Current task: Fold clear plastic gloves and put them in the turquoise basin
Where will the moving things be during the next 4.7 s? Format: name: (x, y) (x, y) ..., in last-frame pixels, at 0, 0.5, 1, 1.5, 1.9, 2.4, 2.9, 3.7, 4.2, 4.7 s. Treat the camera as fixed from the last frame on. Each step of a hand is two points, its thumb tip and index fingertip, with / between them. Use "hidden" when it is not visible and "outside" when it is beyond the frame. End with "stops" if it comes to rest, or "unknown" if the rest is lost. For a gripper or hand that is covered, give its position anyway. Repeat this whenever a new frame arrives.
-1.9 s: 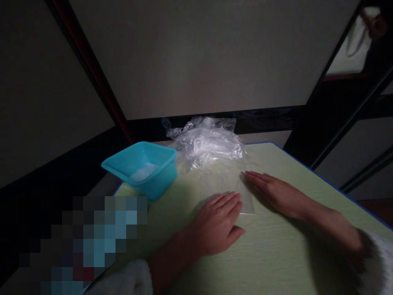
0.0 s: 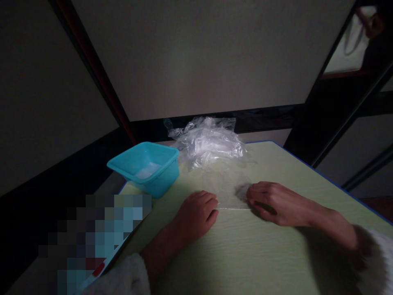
left hand: (215, 211)/(217, 210) (215, 209)/(217, 209) (216, 209)/(217, 209) (213, 208)/(214, 210) (211, 207)/(214, 210) (211, 203)/(214, 208) (211, 203)/(214, 208) (209, 203)/(215, 206) (206, 195)/(212, 196) (205, 186)/(207, 190)
right hand: (255, 205)/(255, 213) (254, 208)/(252, 216) (256, 206)/(258, 216) (257, 205)/(257, 210) (257, 208)/(259, 212) (236, 206)/(237, 203) (226, 204)/(227, 206) (248, 202)/(245, 205) (252, 192)/(247, 195) (259, 176)/(257, 182)

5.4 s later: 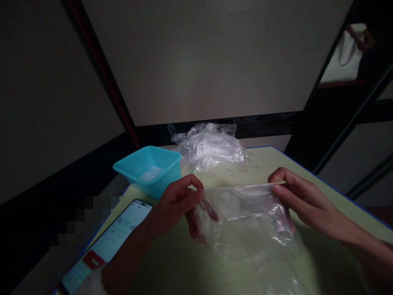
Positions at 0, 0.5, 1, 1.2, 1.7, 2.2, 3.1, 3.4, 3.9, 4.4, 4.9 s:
clear plastic glove: (246, 225) (231, 212) (234, 207) (237, 205) (237, 206) (235, 206) (231, 215) (226, 228) (238, 229) (234, 225) (233, 224)
left hand: (207, 193)/(198, 196) (206, 194)/(201, 194) (213, 194)/(203, 187) (215, 197)/(203, 189) (200, 198)/(198, 187) (209, 191)/(207, 176) (208, 216)/(202, 184) (204, 213)/(199, 181) (206, 218)/(197, 189) (208, 207)/(208, 185) (238, 294)/(246, 252)
right hand: (272, 185)/(273, 195) (238, 186)/(245, 191) (243, 182)/(247, 185) (246, 180)/(249, 184) (253, 181)/(253, 180) (253, 184)/(246, 178) (251, 259)/(225, 191) (238, 285)/(212, 205) (252, 222)/(232, 187) (254, 222)/(233, 187) (257, 228)/(233, 188)

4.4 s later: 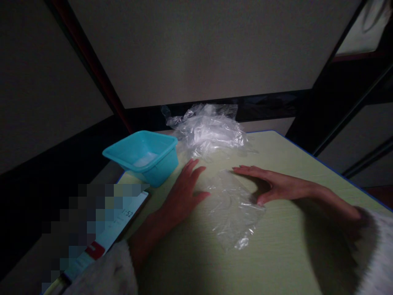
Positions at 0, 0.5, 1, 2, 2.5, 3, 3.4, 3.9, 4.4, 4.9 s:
left hand: (206, 192)/(206, 169) (236, 272)/(244, 233) (233, 268)/(237, 238) (200, 184)/(203, 178) (206, 195)/(210, 178) (213, 193)/(215, 179) (244, 236)/(234, 198) (228, 237)/(226, 197) (221, 221)/(216, 198) (270, 211)/(241, 178)
right hand: (253, 205)/(233, 171) (256, 210)/(232, 172) (258, 211)/(233, 172) (251, 217)/(233, 168) (253, 216)/(236, 167) (248, 208)/(230, 168) (246, 224)/(227, 179) unknown

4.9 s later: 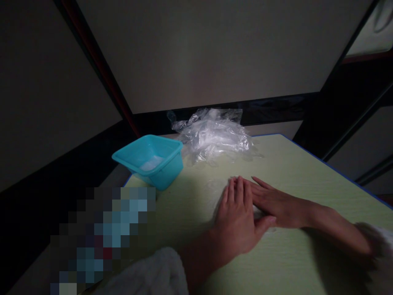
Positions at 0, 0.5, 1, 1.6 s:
left hand: (276, 219)/(246, 183) (259, 220)/(229, 184) (233, 220)/(214, 185) (210, 209)/(208, 182)
right hand: (251, 223)/(230, 189) (250, 230)/(231, 184) (250, 233)/(230, 184) (253, 231)/(233, 182)

